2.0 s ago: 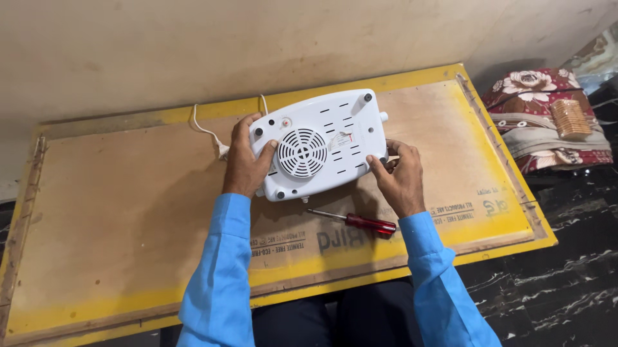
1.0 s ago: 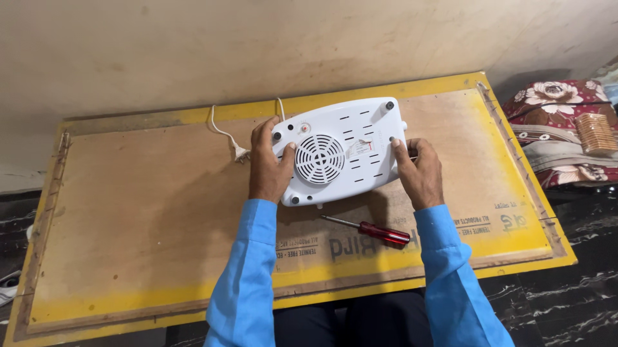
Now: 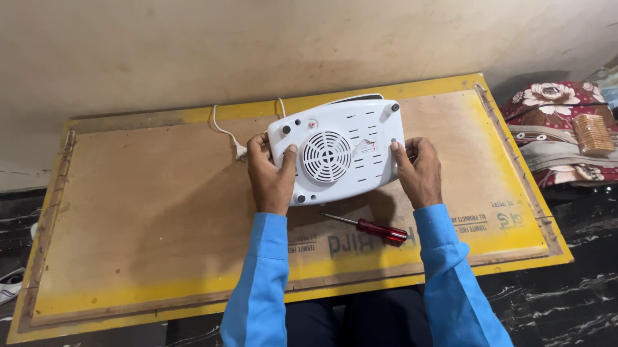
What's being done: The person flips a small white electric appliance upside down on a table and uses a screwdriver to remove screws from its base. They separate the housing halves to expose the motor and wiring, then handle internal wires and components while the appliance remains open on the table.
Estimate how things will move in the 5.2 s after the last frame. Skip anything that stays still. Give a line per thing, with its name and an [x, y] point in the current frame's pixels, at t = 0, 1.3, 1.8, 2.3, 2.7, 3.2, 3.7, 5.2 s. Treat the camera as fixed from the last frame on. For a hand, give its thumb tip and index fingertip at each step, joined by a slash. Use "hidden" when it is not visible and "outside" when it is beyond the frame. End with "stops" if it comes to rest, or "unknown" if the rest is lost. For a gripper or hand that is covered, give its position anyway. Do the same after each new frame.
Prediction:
white vented base cover: [336, 152] [357, 182] [370, 197] [375, 208] [379, 222] [377, 230] [372, 233] [359, 245]
left hand: [294, 146]/[272, 135] [307, 175]/[300, 158] [325, 186]/[320, 170] [336, 196]/[330, 178] [347, 217]/[338, 197] [348, 227]/[339, 210] [328, 236]/[320, 217] [321, 255]/[315, 241]
right hand: [394, 144]/[404, 150] [400, 133]/[404, 116] [315, 136]/[323, 149] [326, 147]/[331, 156] [344, 168]/[348, 171] [359, 185]/[350, 182] [358, 199]/[347, 189] [346, 227]/[335, 208]

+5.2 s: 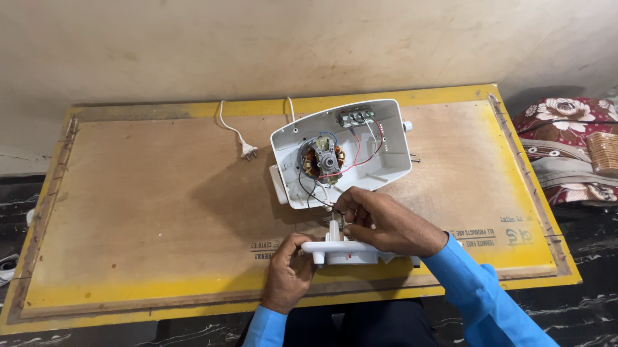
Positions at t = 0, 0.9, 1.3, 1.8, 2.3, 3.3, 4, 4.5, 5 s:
white vented base cover: [359, 251] [359, 248] [358, 254] [356, 256] [355, 257] [366, 248] [356, 238] [345, 250] [349, 238]
small dark screw: hidden hidden hidden hidden hidden [327, 277] [327, 296] [322, 294] hidden
left hand: [319, 258]/[315, 243] [324, 284]/[318, 284] [330, 277]/[337, 267] [320, 272]/[331, 259] [318, 271]/[329, 257] [315, 265]/[324, 249] [323, 283]/[327, 278] [315, 282]/[321, 274] [315, 281]/[321, 269]
right hand: [348, 231]/[337, 212] [346, 230]/[334, 213] [345, 234]/[328, 212] [345, 236]/[329, 218] [340, 243]/[331, 225] [347, 272]/[331, 229] [339, 251]/[314, 210] [325, 267]/[303, 223] [321, 289]/[301, 260]

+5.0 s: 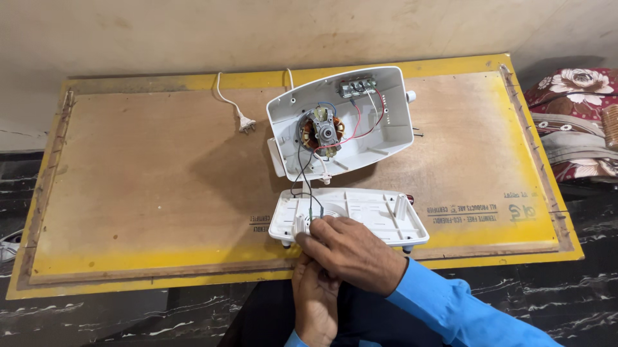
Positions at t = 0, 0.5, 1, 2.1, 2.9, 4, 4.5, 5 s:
white appliance housing with motor: [340, 123] [340, 123] [340, 123] [340, 123] [340, 123] [337, 127] [341, 118] [350, 106]
left hand: [317, 257]/[322, 246] [321, 285]/[323, 280] [331, 295]/[336, 282] [350, 253]/[349, 219] [224, 212]/[222, 196] [285, 170]/[274, 152] [287, 155]/[283, 146] [293, 137]/[292, 121]
right hand: [322, 264]/[302, 236] [329, 264]/[318, 244] [341, 267]/[335, 243] [433, 180]/[444, 168] [414, 149]/[423, 131] [404, 149]/[400, 138] [398, 145]/[399, 138] [406, 135]/[407, 131]

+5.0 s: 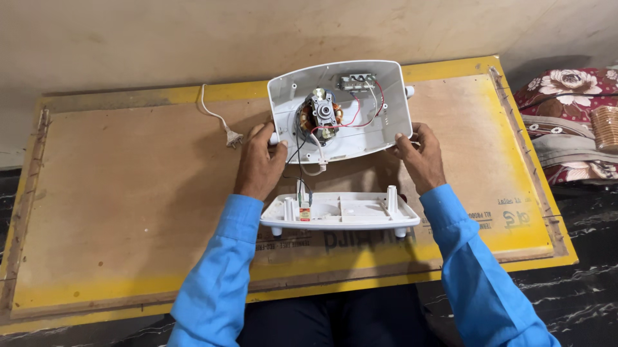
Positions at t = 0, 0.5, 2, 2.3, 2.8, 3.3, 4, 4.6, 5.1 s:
white vented base cover: [340, 212] [340, 212] [350, 213] [353, 213] [353, 214] [352, 213] [359, 213] [354, 216] [354, 216]
white appliance housing with motor: [340, 113] [337, 123] [338, 123] [338, 123] [338, 123] [338, 123] [338, 123] [338, 123] [344, 127]
red-handled screwdriver: hidden hidden [450, 228] [473, 221] [492, 197] [450, 210] [425, 212] [467, 197] [416, 198]
left hand: [284, 143]/[282, 127] [254, 195]/[252, 173] [304, 239]/[291, 231] [313, 245]/[300, 233] [310, 254]/[285, 228] [306, 240]/[297, 227] [303, 249]/[291, 233] [265, 236]/[267, 212] [295, 171]/[273, 154]
right hand: [398, 136]/[399, 131] [402, 148]/[397, 141] [476, 246]/[484, 231] [506, 244]/[520, 230] [533, 225]/[531, 215] [498, 222]/[481, 216] [504, 208]/[482, 210] [525, 221]/[499, 223] [434, 226]/[440, 215]

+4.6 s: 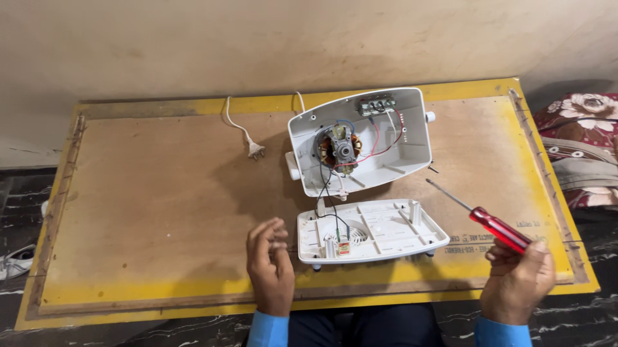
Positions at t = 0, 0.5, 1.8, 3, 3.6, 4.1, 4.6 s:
white vented base cover: [371, 232] [371, 232] [371, 232] [348, 210] [354, 199] stops
white appliance housing with motor: [360, 142] [360, 141] [366, 128] [355, 117] stops
red-handled screwdriver: [485, 218] [431, 215] [413, 230] stops
left hand: [277, 245]/[279, 221] [308, 182]/[287, 164] [310, 156]/[304, 136] [298, 202]/[296, 197] [278, 223]/[282, 215] [294, 242]/[298, 235] [293, 242]/[296, 238]
right hand: [542, 243]/[514, 244] [447, 242]/[452, 232] [424, 152]/[412, 141] [408, 216]/[402, 207] [527, 250]/[508, 219] unknown

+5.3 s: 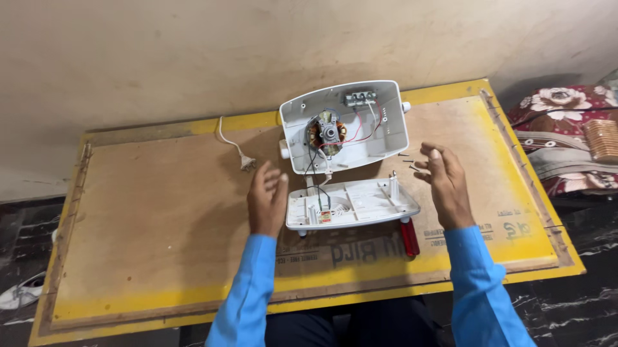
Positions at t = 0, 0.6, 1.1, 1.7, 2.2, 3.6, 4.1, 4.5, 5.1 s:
white vented base cover: [351, 204] [351, 204] [351, 204] [341, 206] [339, 209] [346, 210] stops
white appliance housing with motor: [344, 127] [336, 131] [319, 134] stops
left hand: [284, 177]/[270, 163] [289, 168]/[280, 156] [273, 177]/[258, 163] [286, 219]/[286, 212] [275, 218]/[272, 211] [308, 241]/[301, 226] stops
right hand: [435, 150]/[423, 144] [397, 150]/[396, 143] [391, 158]/[388, 153] [396, 185]/[387, 192] [402, 182]/[393, 184] [329, 206]/[324, 199] [327, 205]/[330, 209] [326, 207]/[330, 210] [316, 207]/[325, 212]

